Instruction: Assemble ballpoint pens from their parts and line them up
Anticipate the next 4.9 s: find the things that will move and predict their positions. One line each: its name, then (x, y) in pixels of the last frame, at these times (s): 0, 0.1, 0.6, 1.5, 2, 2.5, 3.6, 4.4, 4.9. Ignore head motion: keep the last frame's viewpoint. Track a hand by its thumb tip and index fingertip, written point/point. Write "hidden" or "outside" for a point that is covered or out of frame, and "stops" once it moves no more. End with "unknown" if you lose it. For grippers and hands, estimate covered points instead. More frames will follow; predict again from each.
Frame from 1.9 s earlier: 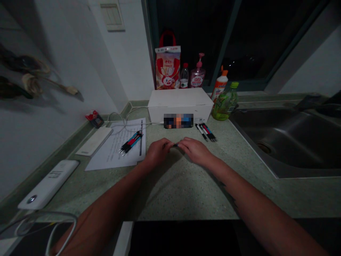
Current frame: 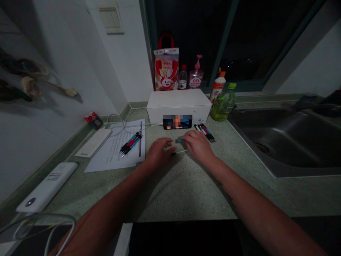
blue ballpoint pen barrel: (181, 141) (178, 143) (178, 142) (179, 145) (179, 144) (176, 146) stops
black pen grip section: (173, 154) (172, 157) (176, 170) (176, 170) (176, 170) (171, 159) (163, 147) (177, 148) (177, 143)
thin white pen refill: (181, 151) (181, 154) (187, 166) (187, 166) (187, 166) (180, 156) (177, 150) (175, 149) (174, 148)
left hand: (172, 149)/(173, 144) (173, 150)/(174, 144) (170, 147)/(172, 147) (171, 151)/(174, 149) (177, 160)/(175, 160) (172, 159)/(172, 159) (165, 146)/(167, 148) (176, 148)/(172, 145) (171, 143)/(171, 146)
right hand: (184, 141)/(178, 139) (181, 142)/(175, 142) (180, 143)/(176, 141) (180, 146)/(177, 143) (183, 143)/(180, 142) (177, 147)/(176, 149) (185, 148)/(183, 150) (175, 150)/(171, 148) (178, 144)/(178, 142)

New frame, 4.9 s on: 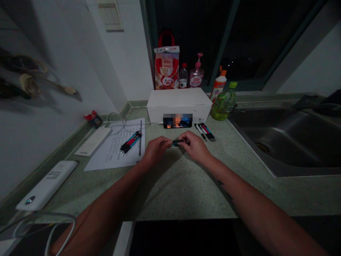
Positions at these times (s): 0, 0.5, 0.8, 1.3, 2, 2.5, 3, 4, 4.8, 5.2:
black pen grip section: (177, 142) (180, 141) (180, 141) (183, 140) (180, 148) (180, 144) (180, 143) (177, 144) (178, 143) (181, 156)
left hand: (171, 142)/(171, 145) (171, 143)/(171, 145) (171, 144)/(171, 145) (168, 145)/(169, 146) (168, 147)/(170, 147) (173, 146)/(172, 145) (174, 146)/(173, 145) (173, 144)/(172, 143) (173, 144)/(173, 144) (175, 155)/(177, 156)
right hand: (178, 142)/(178, 141) (175, 143)/(174, 141) (177, 144)/(174, 143) (180, 143)/(176, 143) (178, 151)/(176, 151) (177, 147)/(176, 146) (176, 145)/(176, 146) (176, 143)/(176, 145) (177, 144)/(177, 146) (181, 145)/(182, 147)

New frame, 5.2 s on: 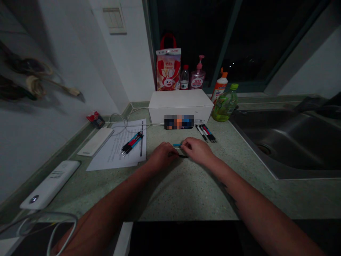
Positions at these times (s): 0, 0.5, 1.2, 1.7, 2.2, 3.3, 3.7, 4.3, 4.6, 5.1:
left hand: (176, 156)/(178, 157) (171, 147)/(173, 148) (167, 147)/(169, 148) (170, 147)/(170, 149) (169, 149)/(170, 150) (166, 150)/(167, 151) (165, 154)/(166, 153) (165, 147)/(166, 149) (167, 144)/(168, 145) (173, 146)/(172, 142)
right hand: (182, 146)/(183, 149) (184, 147)/(183, 149) (185, 147)/(185, 149) (186, 147)/(186, 149) (188, 146)/(188, 148) (183, 146)/(183, 144) (185, 146)/(184, 145) (185, 147)/(183, 146) (182, 147)/(180, 146) (182, 147)/(176, 143)

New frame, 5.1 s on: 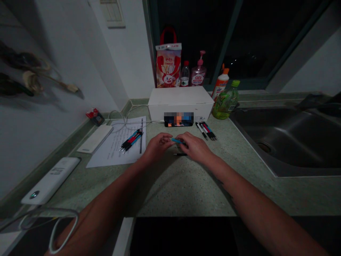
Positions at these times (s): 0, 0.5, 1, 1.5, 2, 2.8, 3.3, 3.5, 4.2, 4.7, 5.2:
blue ballpoint pen barrel: (178, 142) (183, 134) (186, 133) (188, 133) (180, 140) (182, 134) (179, 139) stops
black pen grip section: (182, 154) (182, 154) (182, 154) (182, 154) (182, 154) (165, 134) (170, 138) (172, 141) stops
thin white pen refill: (179, 146) (179, 146) (181, 145) (173, 134) (173, 140) (177, 133) (175, 139) hidden hidden hidden hidden
left hand: (173, 143)/(171, 140) (178, 156)/(179, 155) (171, 145)/(172, 148) (160, 136)/(161, 138) (166, 140)/(168, 142) (166, 138)/(169, 136) (169, 141)/(172, 140) (171, 142)/(173, 144) (172, 141)/(170, 140) stops
right hand: (181, 145)/(176, 141) (182, 138)/(181, 137) (187, 137)/(185, 135) (192, 135)/(188, 134) (186, 141)/(180, 140) (189, 138)/(179, 133) (186, 142)/(176, 138) (181, 143)/(175, 142) stops

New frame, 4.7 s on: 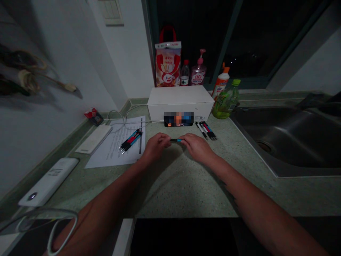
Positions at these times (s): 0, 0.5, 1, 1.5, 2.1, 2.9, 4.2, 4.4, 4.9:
blue ballpoint pen barrel: (180, 141) (179, 141) (180, 141) (183, 133) (184, 138) (187, 131) (209, 127) (212, 130) (212, 130)
black pen grip section: (174, 140) (174, 141) (174, 140) (173, 138) (179, 145) (180, 141) hidden hidden hidden
blue ballpoint pen barrel: hidden hidden hidden (134, 141) (134, 141) (134, 141) (142, 138) (155, 136) (178, 139)
left hand: (171, 140)/(168, 139) (171, 141)/(169, 139) (170, 141)/(169, 141) (170, 142)/(168, 141) (178, 153)/(176, 151) (177, 150)/(176, 148) (137, 142)/(137, 142) (151, 143)/(153, 141) (168, 139)/(169, 143)
right hand: (182, 142)/(177, 142) (182, 142)/(177, 142) (182, 142)/(177, 142) (187, 130)/(188, 128) (186, 130)/(185, 123) (179, 134)/(178, 129) (209, 129)/(209, 127) (191, 133)/(188, 128) (183, 140)/(178, 140)

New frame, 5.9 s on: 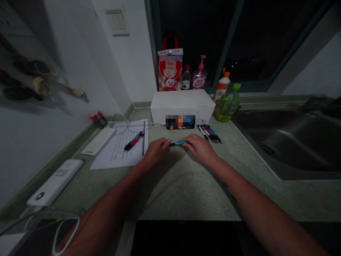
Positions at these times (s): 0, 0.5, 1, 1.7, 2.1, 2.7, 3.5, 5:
blue ballpoint pen barrel: (181, 143) (181, 144) (190, 133) (179, 142) (179, 144) stops
black pen grip section: (173, 144) (172, 146) (170, 149) (171, 162) (171, 162) (171, 160) (168, 147) (178, 143)
thin white pen refill: hidden hidden (179, 149) (182, 161) (182, 161) (182, 161) (179, 145) (179, 148)
left hand: (172, 142)/(171, 147) (173, 146)/(174, 148) (171, 150)/(173, 149) (172, 146)/(173, 149) (172, 150)/(174, 148) (174, 163)/(173, 161) (170, 147)/(172, 147) (172, 145)/(175, 143)
right hand: (184, 144)/(180, 143) (184, 144)/(181, 144) (191, 137)/(189, 135) (184, 144)/(180, 143) (184, 146)/(180, 143) (182, 145)/(180, 145) (186, 144)/(184, 146) (182, 143)/(181, 148)

